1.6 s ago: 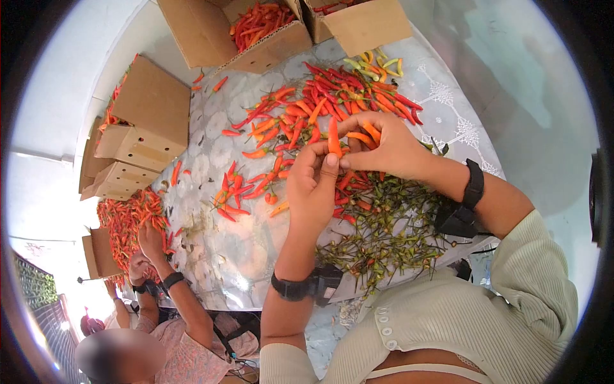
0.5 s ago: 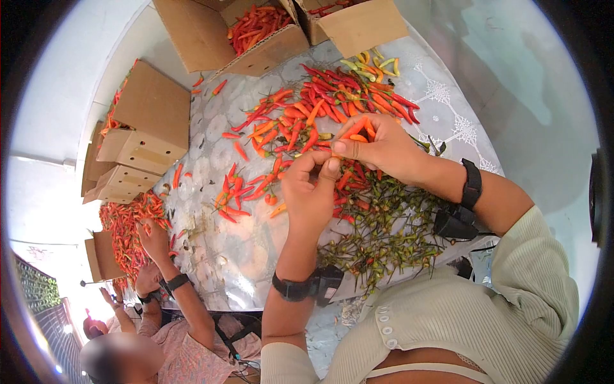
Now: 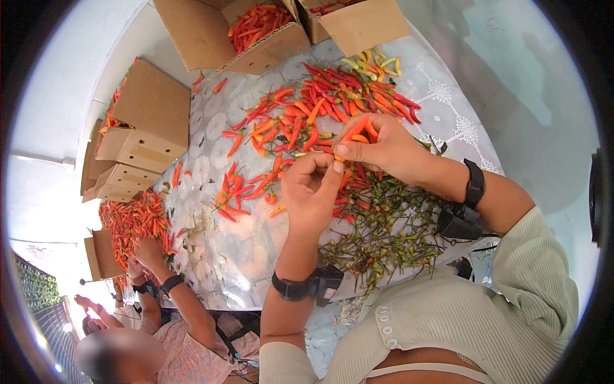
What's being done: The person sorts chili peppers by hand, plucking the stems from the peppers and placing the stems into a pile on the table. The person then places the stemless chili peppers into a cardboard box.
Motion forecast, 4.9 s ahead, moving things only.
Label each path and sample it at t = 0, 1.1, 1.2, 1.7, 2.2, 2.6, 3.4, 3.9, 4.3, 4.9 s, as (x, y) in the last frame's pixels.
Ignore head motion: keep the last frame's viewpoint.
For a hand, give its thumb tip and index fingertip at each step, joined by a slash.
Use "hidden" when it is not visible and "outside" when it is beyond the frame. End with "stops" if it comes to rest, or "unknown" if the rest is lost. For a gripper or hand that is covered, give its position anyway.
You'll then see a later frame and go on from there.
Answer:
bunch of orange chili peppers: (363, 132) (376, 108) (374, 109) (365, 129) (367, 130) (366, 137) (385, 126) (372, 134) (365, 134) (372, 122)
red chili pepper: hidden hidden hidden hidden hidden hidden hidden (339, 140) (349, 141) (351, 125)
orange chili pepper: hidden hidden hidden (340, 145) (356, 142) (347, 153) hidden hidden hidden hidden
left hand: (339, 162)/(337, 163) (352, 176)/(340, 172) (351, 173)/(339, 168) (325, 153)/(316, 147) (334, 159)/(332, 160) (332, 161)/(331, 161) (343, 167)/(340, 155) (339, 153)/(336, 154) (341, 153)/(337, 162) (340, 165)/(339, 172)
right hand: (338, 147)/(342, 148) (360, 102)/(353, 106) (358, 106)/(349, 106) (341, 155)/(337, 148) (344, 154)/(344, 153) (348, 138)/(348, 151) (365, 95)/(363, 107) (347, 128)/(340, 136) (339, 157)/(341, 150) (345, 132)/(348, 133)

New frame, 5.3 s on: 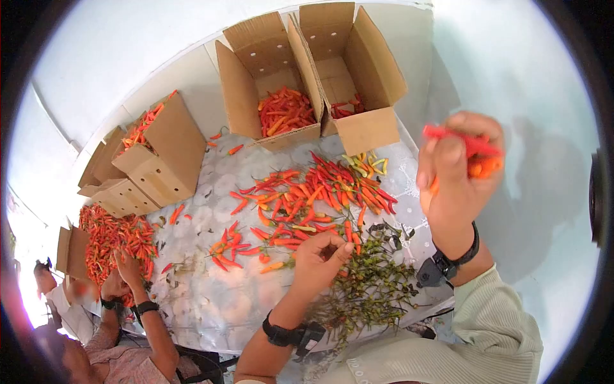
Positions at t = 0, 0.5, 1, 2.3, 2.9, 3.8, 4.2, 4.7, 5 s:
bunch of orange chili peppers: (480, 165) (374, 159) (354, 212) (358, 207) (352, 214) (361, 218) (354, 232) (351, 212) (353, 216)
red-orange chili pepper: hidden hidden hidden (323, 217) (343, 215) hidden hidden hidden hidden
left hand: (349, 246)/(347, 249) (359, 255)/(352, 258) (355, 249)/(350, 246) (303, 219)/(302, 219) (331, 231)/(327, 229) (314, 226)/(316, 224) (317, 230)/(319, 226) (323, 227)/(322, 227) (332, 230)/(328, 228)
right hand: (441, 142)/(446, 122) (355, 157)/(362, 164) (345, 223)/(356, 211) (335, 224)/(344, 210) (331, 228)/(336, 222) (346, 201)/(346, 213) (334, 218)/(331, 224) (335, 217)/(331, 201) (333, 220)/(333, 217)

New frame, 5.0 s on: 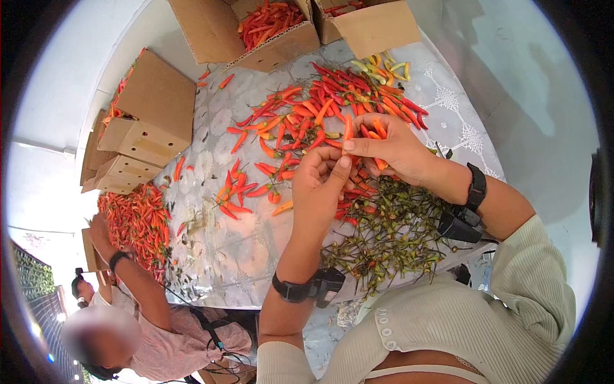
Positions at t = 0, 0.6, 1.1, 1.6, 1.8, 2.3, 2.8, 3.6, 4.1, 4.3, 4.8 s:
bunch of orange chili peppers: (375, 136) (373, 142) (381, 150) (366, 145) (377, 167) (367, 154) (377, 134) (377, 118) (367, 150) (369, 136) (370, 139)
orange chili pepper: (348, 131) (358, 136) (364, 146) hidden hidden hidden hidden hidden hidden hidden hidden
left hand: (348, 156)/(343, 154) (353, 166)/(350, 168) (344, 173)/(344, 173) (314, 183)/(350, 195) (308, 166)/(358, 190) (291, 155)/(322, 153) (353, 159)/(352, 155) (344, 155)/(340, 155) (349, 158)/(343, 157) (332, 149)/(326, 146) (345, 156)/(342, 157)
right hand: (347, 145)/(348, 139) (345, 152)/(353, 153) (357, 132)/(367, 152) (350, 157)/(355, 155) (384, 181)/(374, 171) (361, 170)/(358, 154) (355, 132)/(349, 134) (359, 137)/(368, 136) (364, 161)/(371, 148) (349, 154)/(358, 145) (345, 148)/(352, 145)

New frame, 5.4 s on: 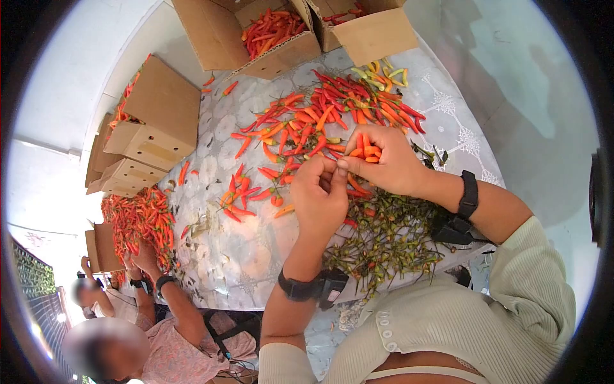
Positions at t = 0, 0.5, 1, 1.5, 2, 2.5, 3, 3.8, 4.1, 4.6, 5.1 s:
bunch of orange chili peppers: (366, 151) (382, 142) (374, 165) (370, 154) (370, 148) (370, 159) (374, 132) (230, 12) hidden hidden hidden
left hand: (343, 164)/(335, 177) (333, 168)/(330, 163) (351, 172)/(346, 161) (357, 173)/(347, 166) (345, 164)/(339, 164) (344, 166)/(345, 179) (329, 169)/(332, 178) (338, 176)/(334, 167) (337, 171)/(335, 165) (333, 164)/(329, 156) (331, 163)/(326, 155)
right hand: (343, 164)/(356, 156) (378, 166)/(388, 148) (379, 182)/(386, 164) (366, 175)/(374, 157) (359, 171)/(365, 157) (358, 187)/(367, 172) (355, 137)/(353, 137) (227, 22)/outside (312, 41)/(309, 23) (365, 121)/(359, 97) (357, 127)/(351, 118)

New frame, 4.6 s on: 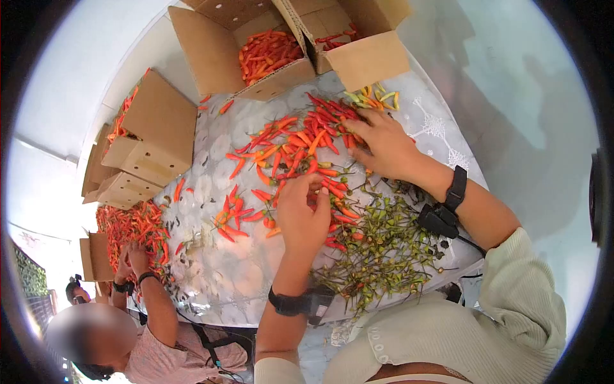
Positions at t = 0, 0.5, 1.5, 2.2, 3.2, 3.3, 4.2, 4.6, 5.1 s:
withered yellow chili pepper: hidden hidden hidden (335, 175) (497, 112) hidden hidden hidden hidden
bunch of green chili stems: (387, 228) (387, 228) (387, 228) (387, 228) (387, 228) (387, 228) (387, 228) (385, 242) (391, 227)
left hand: (323, 190)/(320, 182) (322, 189)/(317, 181) (313, 181)/(311, 180) (317, 183)/(315, 180) (336, 201)/(333, 198) (345, 205)/(344, 202) (244, 185)/(236, 180) (235, 187)/(230, 182) (241, 186)/(238, 179)
right hand: (355, 146)/(350, 123) (347, 154)/(341, 145) (339, 177)/(335, 169) (336, 185)/(332, 171) (499, 120)/(494, 114) (531, 146)/(527, 143) (500, 183)/(505, 160) (382, 303)/(360, 271) (385, 264)/(367, 231)

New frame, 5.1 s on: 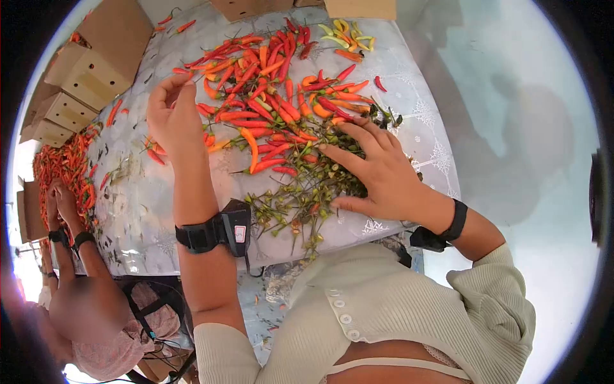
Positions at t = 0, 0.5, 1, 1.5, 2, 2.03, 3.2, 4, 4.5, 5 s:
bunch of green chili stems: (347, 163) (361, 148) (390, 150) (435, 101) hidden hidden hidden hidden hidden hidden
bunch of green chili stems: (293, 204) (293, 204) (293, 204) (293, 204) (293, 204) (293, 204) (381, 145) (413, 138) (441, 104) hidden
left hand: (188, 85)/(186, 78) (188, 84)/(186, 77) (193, 87)/(189, 80) (199, 87)/(198, 82) (199, 90)/(194, 83) (199, 89)/(195, 82) (213, 87)/(210, 80) (210, 90)/(208, 83) (201, 87)/(198, 82) (184, 88)/(181, 84)
right hand: (345, 195)/(331, 149) (369, 162)/(353, 143) (412, 152)/(407, 139) (459, 107)/(458, 94) (407, 119)/(402, 97) (396, 137)/(387, 114) (387, 167)/(386, 152) (424, 135)/(422, 124) (461, 101)/(465, 98) (457, 203)/(445, 203)

